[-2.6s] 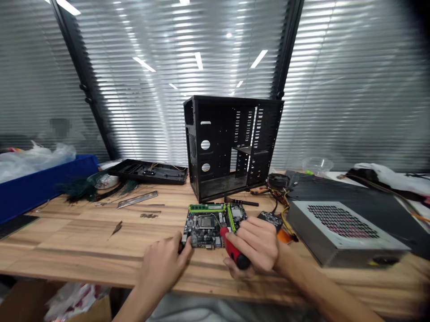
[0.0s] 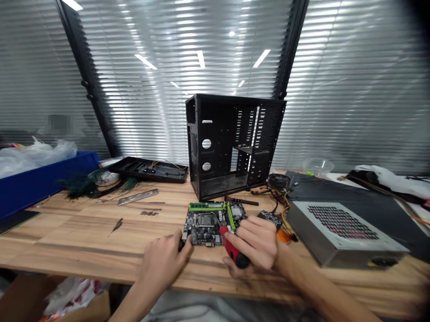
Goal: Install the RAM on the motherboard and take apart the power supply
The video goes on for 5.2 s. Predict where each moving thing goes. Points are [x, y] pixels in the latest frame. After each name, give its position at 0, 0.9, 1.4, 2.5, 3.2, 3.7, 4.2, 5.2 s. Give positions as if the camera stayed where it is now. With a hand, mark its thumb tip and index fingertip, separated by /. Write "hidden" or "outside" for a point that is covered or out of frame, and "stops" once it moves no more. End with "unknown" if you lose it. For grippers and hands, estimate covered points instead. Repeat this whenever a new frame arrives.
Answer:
right hand: [226, 256]/[227, 239] [225, 252]/[227, 237] [226, 249]/[226, 234] [227, 247]/[226, 234] [226, 246]/[226, 232] [226, 250]/[226, 235] [226, 247]/[225, 234] [232, 254]/[228, 237]

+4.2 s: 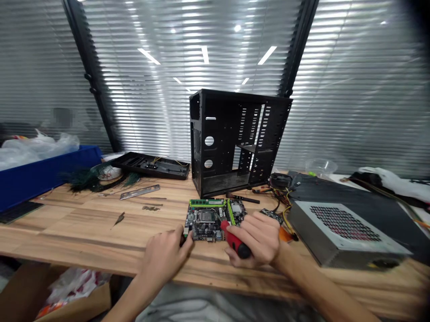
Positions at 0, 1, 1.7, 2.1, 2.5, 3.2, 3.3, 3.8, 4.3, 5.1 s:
red and black screwdriver: [232, 239] [234, 242] [233, 233] [240, 225] [236, 241] stops
right hand: [227, 244]/[227, 230] [233, 250]/[230, 234] [232, 238]/[231, 226] [242, 226]/[240, 220] [237, 252]/[234, 235] [237, 250]/[235, 234] [237, 249]/[235, 233] [236, 248]/[235, 233] [235, 247]/[232, 232] [238, 248]/[237, 238]

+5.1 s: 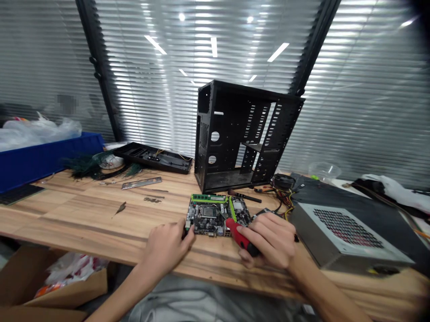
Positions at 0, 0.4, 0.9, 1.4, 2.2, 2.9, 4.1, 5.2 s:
red and black screwdriver: [239, 236] [239, 236] [239, 236] [240, 236] [236, 233] [233, 241] [260, 210] [252, 212]
right hand: [242, 245]/[241, 235] [244, 246]/[241, 233] [243, 245]/[241, 235] [244, 245]/[241, 234] [238, 241]/[237, 229] [230, 256]/[232, 243] [277, 209]/[268, 201] [271, 205]/[264, 201]

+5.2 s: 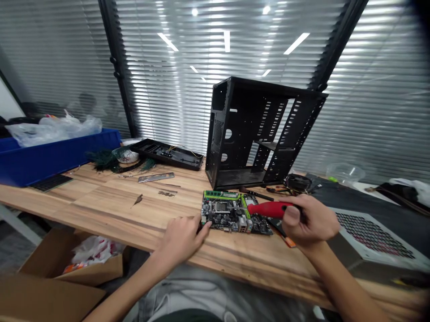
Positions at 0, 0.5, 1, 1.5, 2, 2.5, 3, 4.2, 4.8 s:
red and black screwdriver: [267, 209] [270, 204] [302, 191] [308, 190] [318, 189] [300, 189] [282, 201] hidden hidden
left hand: [209, 223]/[198, 228] [217, 225]/[208, 221] [232, 205]/[231, 191] [232, 211]/[237, 209] [229, 201]/[228, 197] [218, 198]/[216, 197] [223, 209]/[219, 202] [224, 209]/[222, 203] [224, 209]/[223, 204]
right hand: [288, 203]/[281, 199] [287, 198]/[280, 196] [323, 181]/[314, 182] [318, 177]/[311, 180] [329, 171]/[319, 177] [313, 176]/[314, 185] [295, 202]/[291, 201] [258, 199]/[263, 204] [258, 201]/[262, 205]

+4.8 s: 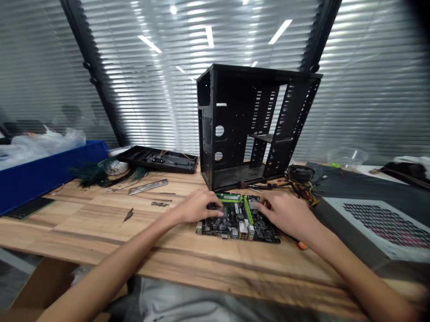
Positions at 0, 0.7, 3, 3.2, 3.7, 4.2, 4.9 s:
left hand: [224, 215]/[222, 208] [224, 214]/[222, 209] [213, 191]/[204, 193] [205, 190]/[195, 197] [211, 188]/[206, 191] [216, 184]/[213, 193] [216, 200]/[223, 197]
right hand: [259, 202]/[265, 205] [257, 205]/[264, 207] [262, 197]/[262, 200] [260, 197]/[261, 200] [270, 186]/[270, 192] [272, 184]/[274, 193] [261, 192]/[260, 194]

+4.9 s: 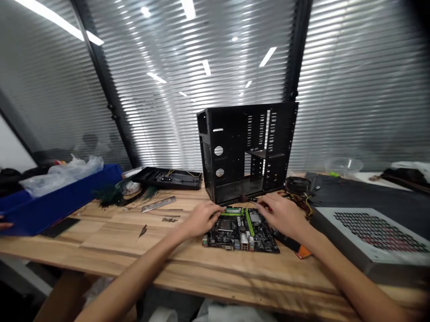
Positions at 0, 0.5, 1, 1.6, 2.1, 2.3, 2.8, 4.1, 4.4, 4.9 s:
left hand: [220, 213]/[226, 211] [215, 215]/[226, 215] [215, 215]/[227, 213] [209, 201]/[218, 198] [216, 201]/[214, 204] [214, 200]/[210, 207] [215, 202]/[209, 208] stops
right hand: [259, 204]/[260, 206] [222, 204]/[226, 208] [227, 207]/[227, 206] [233, 213]/[234, 198] [232, 208]/[239, 195] [234, 198]/[238, 196] [236, 210]/[242, 203] [231, 216]/[235, 216] [231, 213]/[231, 215] [226, 216]/[215, 209]

